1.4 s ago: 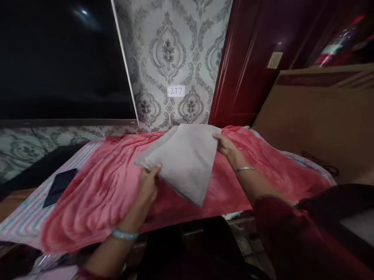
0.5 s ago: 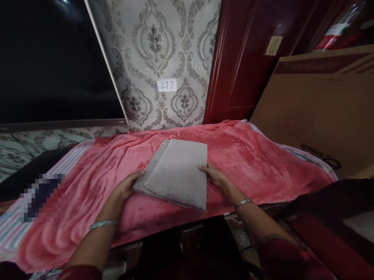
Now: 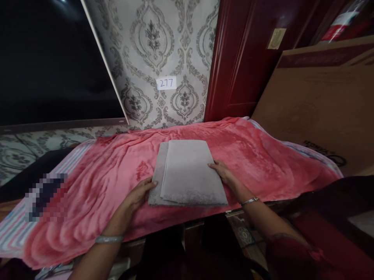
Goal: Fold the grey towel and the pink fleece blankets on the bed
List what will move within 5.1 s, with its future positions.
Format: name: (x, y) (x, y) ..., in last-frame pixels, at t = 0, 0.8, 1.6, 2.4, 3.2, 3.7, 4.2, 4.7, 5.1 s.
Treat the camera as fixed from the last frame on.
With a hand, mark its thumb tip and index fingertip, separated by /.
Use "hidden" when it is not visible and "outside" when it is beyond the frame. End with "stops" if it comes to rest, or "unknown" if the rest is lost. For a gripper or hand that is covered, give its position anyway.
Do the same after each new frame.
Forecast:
folded grey towel: (186, 171) (183, 163) (179, 168) stops
left hand: (161, 183)/(162, 179) (159, 154)/(156, 149) (183, 176)/(181, 163) (182, 176)/(180, 164) (180, 176)/(179, 165) (179, 175)/(179, 165) (178, 173)/(179, 164) stops
right hand: (208, 164)/(206, 160) (201, 153)/(199, 147) (184, 159)/(181, 150) (187, 143)/(188, 138) (176, 149)/(175, 144) (177, 149)/(177, 143) (188, 176)/(184, 165) (200, 186)/(194, 175) (202, 185)/(196, 175)

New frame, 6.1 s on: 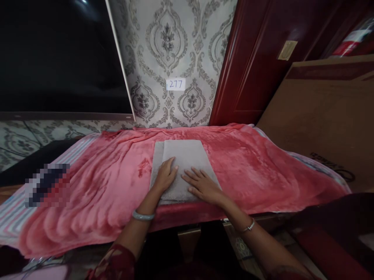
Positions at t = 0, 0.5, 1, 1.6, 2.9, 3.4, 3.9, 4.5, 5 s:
left hand: (176, 167)/(175, 158) (168, 171)/(168, 162) (162, 186)/(164, 183) (156, 184)/(160, 181) (166, 203)/(172, 195) (187, 202)/(193, 190) (187, 202)/(193, 189) (162, 197)/(164, 186) (159, 183)/(156, 173)
right hand: (186, 189)/(180, 177) (184, 191)/(176, 181) (171, 184)/(166, 173) (168, 209)/(158, 192) (187, 172)/(183, 162) (191, 179)/(187, 167) (191, 161)/(190, 151) (212, 174)/(212, 164) (209, 177)/(209, 163)

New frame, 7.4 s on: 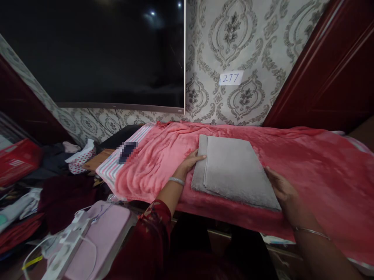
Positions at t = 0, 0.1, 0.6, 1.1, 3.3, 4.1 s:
folded grey towel: (231, 168) (230, 168) (228, 164) (225, 165) (293, 173) hidden
left hand: (206, 158)/(207, 151) (206, 158)/(206, 151) (207, 155)/(206, 151) (208, 154)/(206, 151) (314, 152)/(305, 142) unknown

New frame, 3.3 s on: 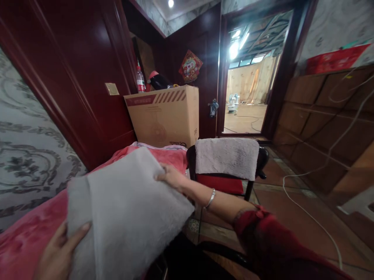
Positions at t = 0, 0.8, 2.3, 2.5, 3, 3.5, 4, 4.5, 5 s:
folded grey towel: (126, 214) (222, 143) (228, 154) (228, 155) (225, 155) (225, 155) hidden hidden hidden
left hand: (102, 210)/(99, 201) (201, 134)/(197, 127) (220, 147)/(214, 135) (220, 148)/(215, 134) (187, 183)/(189, 169) outside/(89, 257) outside outside outside
right hand: (153, 180)/(150, 170) (242, 132)/(242, 127) (230, 145)/(228, 132) (230, 146)/(228, 133) (231, 146)/(228, 134) (216, 159)/(207, 143) (118, 238)/(108, 233) (93, 252)/(86, 247) (94, 250)/(86, 248)

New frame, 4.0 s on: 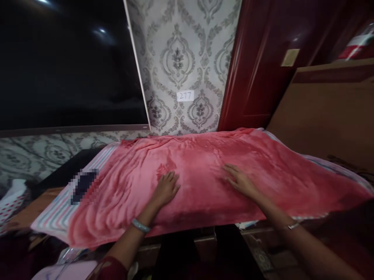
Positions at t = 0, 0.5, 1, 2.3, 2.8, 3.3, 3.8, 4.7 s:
pink fleece blanket: (196, 176) (196, 176) (196, 176) (183, 159) (181, 163) (180, 163) (179, 163) (181, 165)
left hand: (177, 185)/(178, 176) (177, 188)/(178, 181) (151, 162)/(154, 157) (130, 138)/(127, 139) (132, 143)/(128, 145) (123, 154)/(121, 157) (120, 157)/(118, 160) (108, 181)/(103, 189)
right hand: (225, 177)/(220, 168) (206, 169)/(203, 163) (206, 168)/(203, 164) (181, 155)/(178, 153) stops

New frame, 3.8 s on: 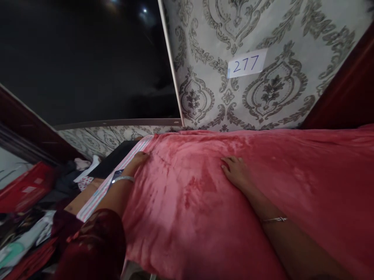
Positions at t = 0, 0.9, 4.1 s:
pink fleece blanket: (222, 191) (226, 196) (264, 224)
left hand: (149, 154)/(147, 157) (133, 186)/(129, 193) (131, 208)/(135, 203)
right hand: (223, 164)/(220, 160) (223, 165)/(221, 161) (354, 237)/(329, 218)

